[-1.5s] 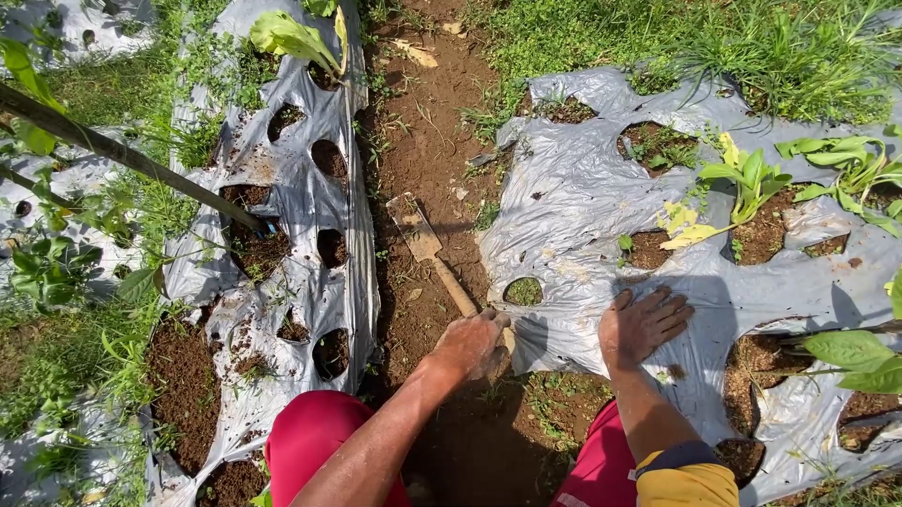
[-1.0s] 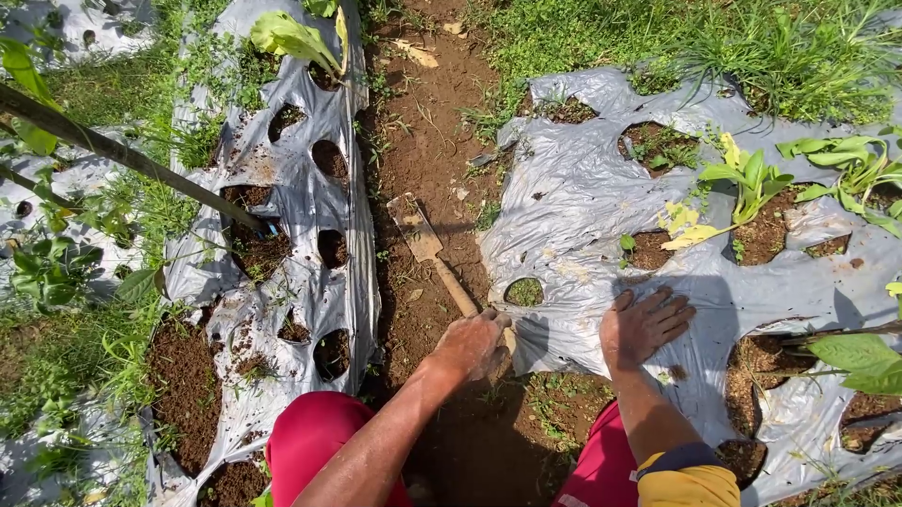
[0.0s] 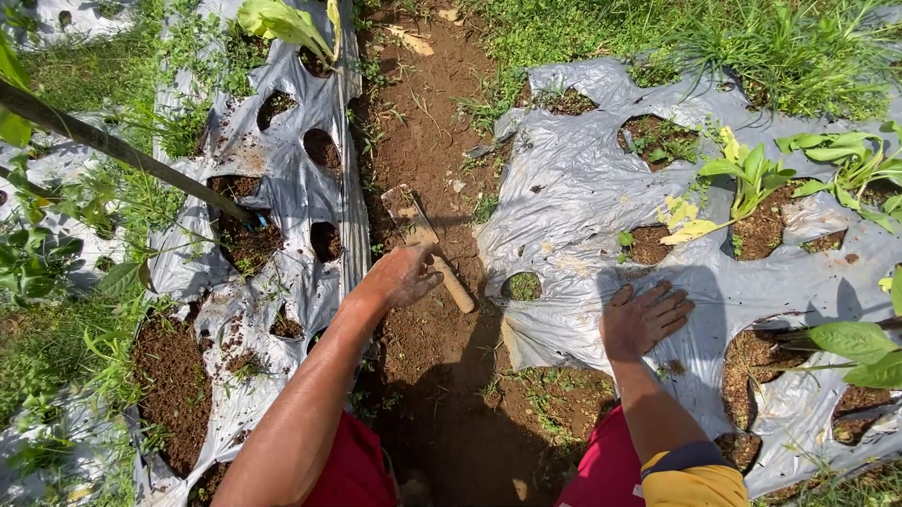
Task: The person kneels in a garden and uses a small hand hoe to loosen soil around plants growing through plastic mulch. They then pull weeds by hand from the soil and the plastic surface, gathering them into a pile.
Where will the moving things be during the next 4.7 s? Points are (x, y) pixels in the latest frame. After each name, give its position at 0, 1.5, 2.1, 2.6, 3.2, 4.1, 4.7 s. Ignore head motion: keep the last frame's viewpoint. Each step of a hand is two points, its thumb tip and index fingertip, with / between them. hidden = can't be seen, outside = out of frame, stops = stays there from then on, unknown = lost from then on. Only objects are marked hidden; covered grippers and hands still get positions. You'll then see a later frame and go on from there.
small green weed tuft: (483, 207) (483, 207) hidden hidden hidden hidden (442, 253)
left hand: (441, 278)/(442, 257) (459, 274)/(458, 281) (453, 238)/(453, 246) (424, 234)/(421, 234) (415, 244)/(415, 247) (418, 244)/(421, 234) (414, 272)/(420, 278)
right hand: (631, 286)/(670, 282) (504, 236)/(509, 226) (485, 209)/(483, 206) (489, 211)/(491, 213) (485, 204)/(482, 201) (475, 199)/(479, 194) (452, 248)/(453, 239)

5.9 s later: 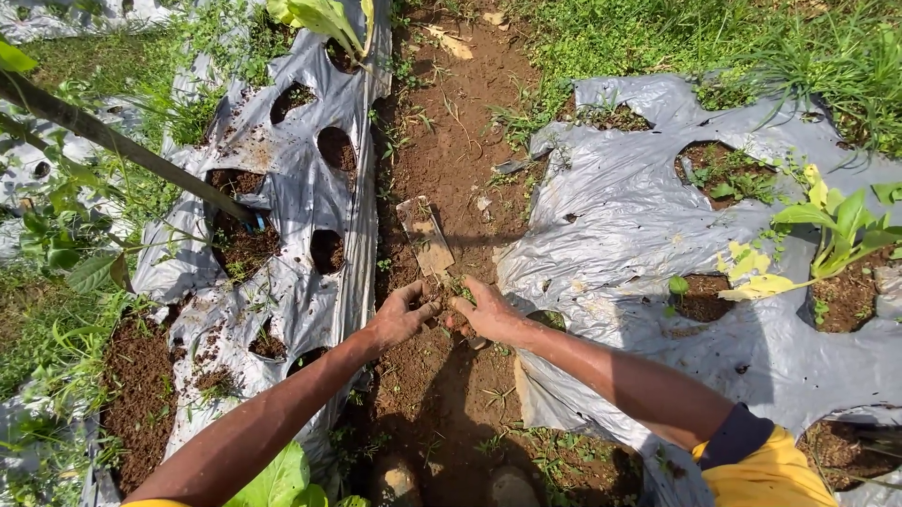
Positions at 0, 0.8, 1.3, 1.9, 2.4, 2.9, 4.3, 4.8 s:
small green weed tuft: (447, 287) (450, 291) (450, 288) (451, 292) (494, 290) hidden hidden hidden
left hand: (440, 303)/(432, 300) (448, 300)/(432, 300) (443, 303)/(430, 301) (450, 298)/(440, 314) (412, 304)/(417, 308) (401, 306)/(408, 307) (298, 233)/(297, 225) (301, 237)/(298, 229)
right hand: (457, 301)/(467, 281) (455, 310)/(451, 286) (456, 303)/(459, 286) (455, 317)/(459, 292) (473, 289)/(484, 288) (536, 245)/(533, 277) unknown

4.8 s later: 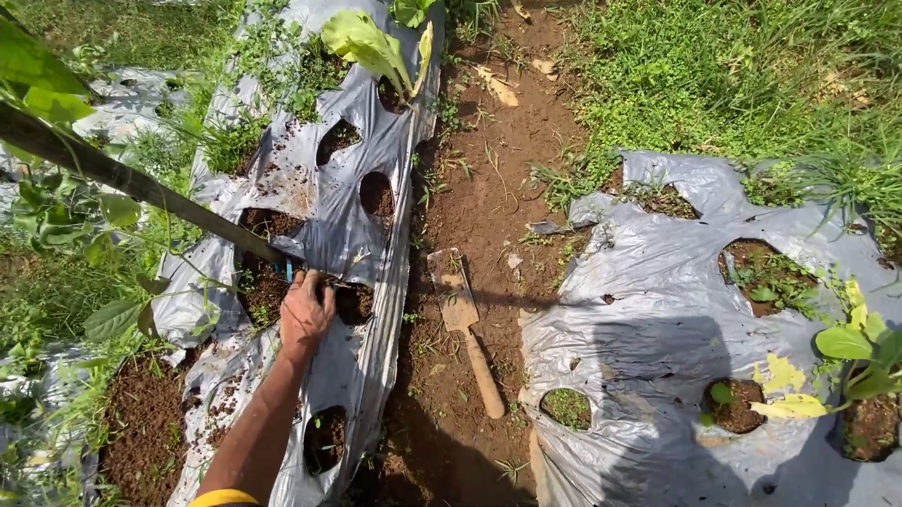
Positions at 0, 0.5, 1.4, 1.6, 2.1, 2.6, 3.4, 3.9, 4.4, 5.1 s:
thin whitish stick: hidden hidden (423, 300) (443, 314) (507, 359) (517, 362) (495, 398) hidden hidden hidden
left hand: (327, 290)/(325, 281) (361, 295)/(341, 283) (409, 332)/(415, 328) (446, 368)/(451, 369) (506, 389)/(509, 396) (508, 402)/(498, 387) (497, 399)/(490, 391) (505, 412)/(505, 401) (508, 419)/(502, 398) (503, 416)/(498, 411)

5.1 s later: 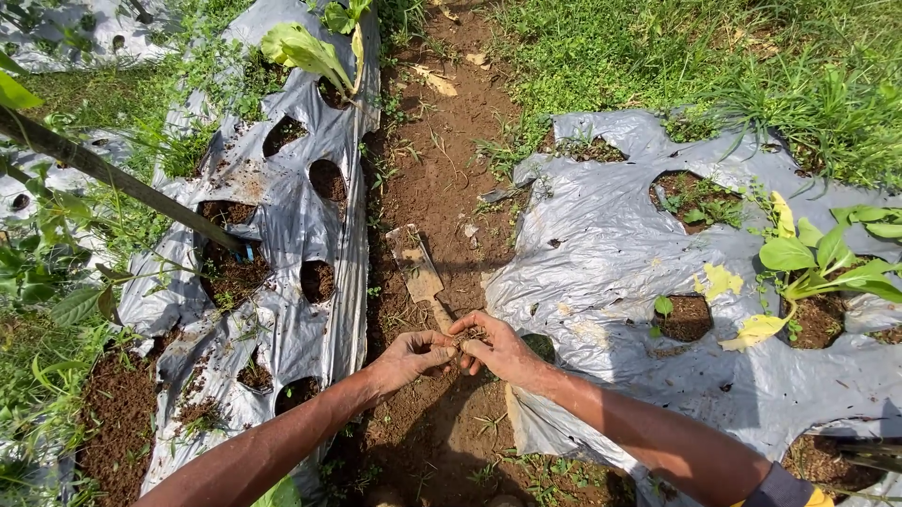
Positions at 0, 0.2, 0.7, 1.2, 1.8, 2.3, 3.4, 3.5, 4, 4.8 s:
small hand hoe with wooden handle: (428, 294) (428, 294) (428, 294) (428, 294) (428, 294) (428, 294) (428, 294) (428, 294) (427, 296) (458, 270)
thin whitish stick: hidden (452, 339) (447, 346) hidden hidden (446, 356) (459, 319) (435, 315) (342, 288) (282, 263)
left hand: (458, 350)/(456, 351) (455, 350)/(451, 351) (443, 345)/(442, 347) (441, 350)/(443, 354) (438, 371)/(433, 379) (435, 357)/(433, 366) (436, 368)/(427, 336) (441, 363)/(430, 323) (335, 292)/(336, 284) (272, 261)/(271, 249)
right hand: (465, 345)/(453, 330) (467, 340)/(455, 327) (463, 354)/(458, 348) (464, 345)/(444, 340) (463, 372)/(457, 383) (471, 356)/(451, 361) (463, 337)/(462, 338) (439, 325)/(450, 331) (447, 334)/(451, 310) (444, 271)/(459, 272)

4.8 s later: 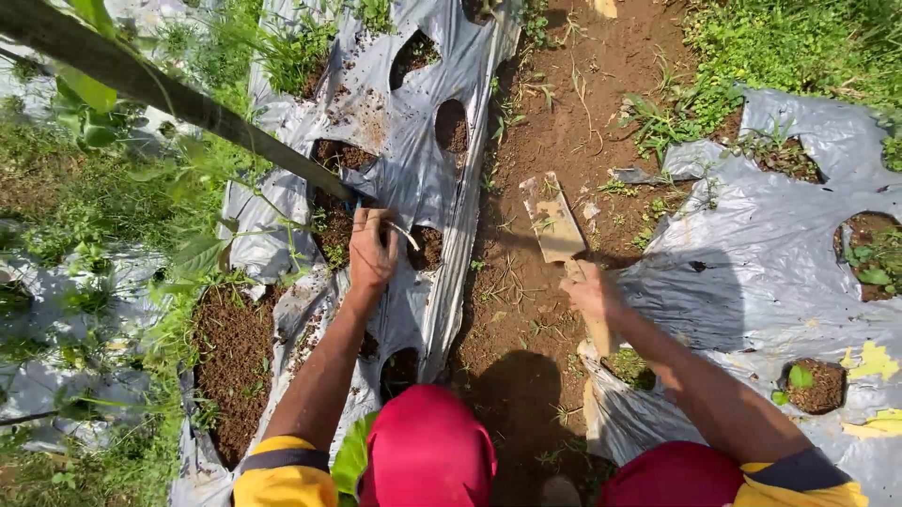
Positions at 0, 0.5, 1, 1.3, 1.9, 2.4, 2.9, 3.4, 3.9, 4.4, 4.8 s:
small hand hoe with wooden handle: (567, 255) (686, 172) (590, 41) (596, 23) stops
pale green broad-leaf plant: outside outside outside outside outside outside outside outside outside outside (560, 25)
thin whitish stick: (403, 234) (407, 231) (414, 235) (407, 259) (409, 266) (406, 181) (402, 81) (404, 85) stops
left hand: (393, 229)/(394, 217) (398, 227)/(390, 213) (405, 234)/(391, 223) (403, 253)/(387, 243) (403, 257)/(389, 248) (419, 223)/(415, 210) (388, 92)/(376, 82) stops
right hand: (568, 273)/(576, 268) (683, 210)/(698, 207) (598, 75)/(608, 57) (529, 28)/(528, 12) (502, 15)/(492, 6) outside outside (507, 18)/(515, 10) outside outside/(512, 14) (528, 59)/(530, 64)

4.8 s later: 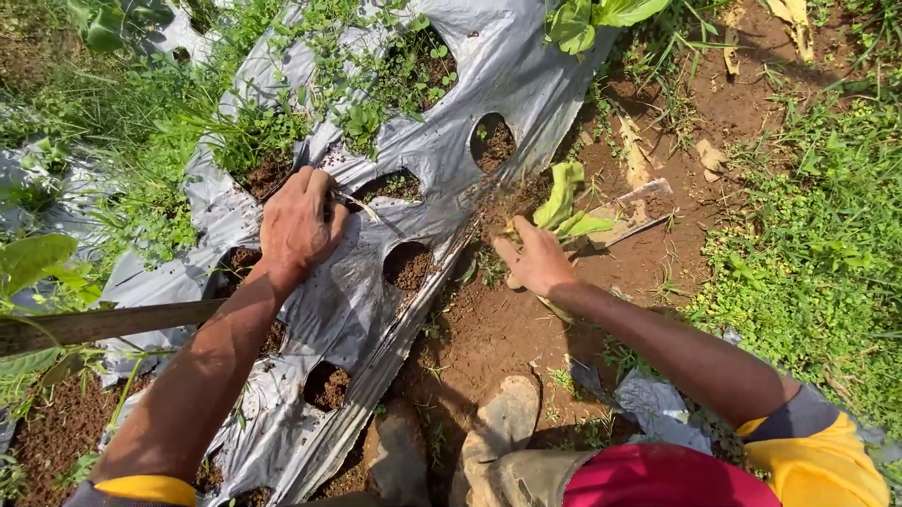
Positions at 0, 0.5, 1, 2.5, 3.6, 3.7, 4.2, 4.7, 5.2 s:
pale green broad-leaf plant: (558, 208) (519, 289) stops
thin whitish stick: (361, 206) (367, 194) (385, 146) (397, 141) hidden hidden hidden (375, 166) (371, 152)
bushy weed clump with soil-covered roots: (410, 68) (410, 68) (385, 54) (396, 48) (388, 159) (406, 127) (414, 104) (414, 102) (412, 111)
left hand: (337, 208)/(324, 195) (342, 196)/(333, 186) (369, 143)/(364, 130) (368, 145)/(361, 133) (349, 112)/(304, 62) (341, 100)/(311, 75) (195, 48)/(215, 59) (328, 139)/(353, 105) (346, 122)/(349, 122)
right hand: (497, 247)/(503, 244) (468, 161)/(474, 119) (402, 89)/(401, 77) (411, 81)/(415, 82) (418, 180)/(436, 177) (420, 151)/(431, 138) (428, 109)/(433, 126) (424, 114)/(433, 130) (426, 132)/(432, 147)

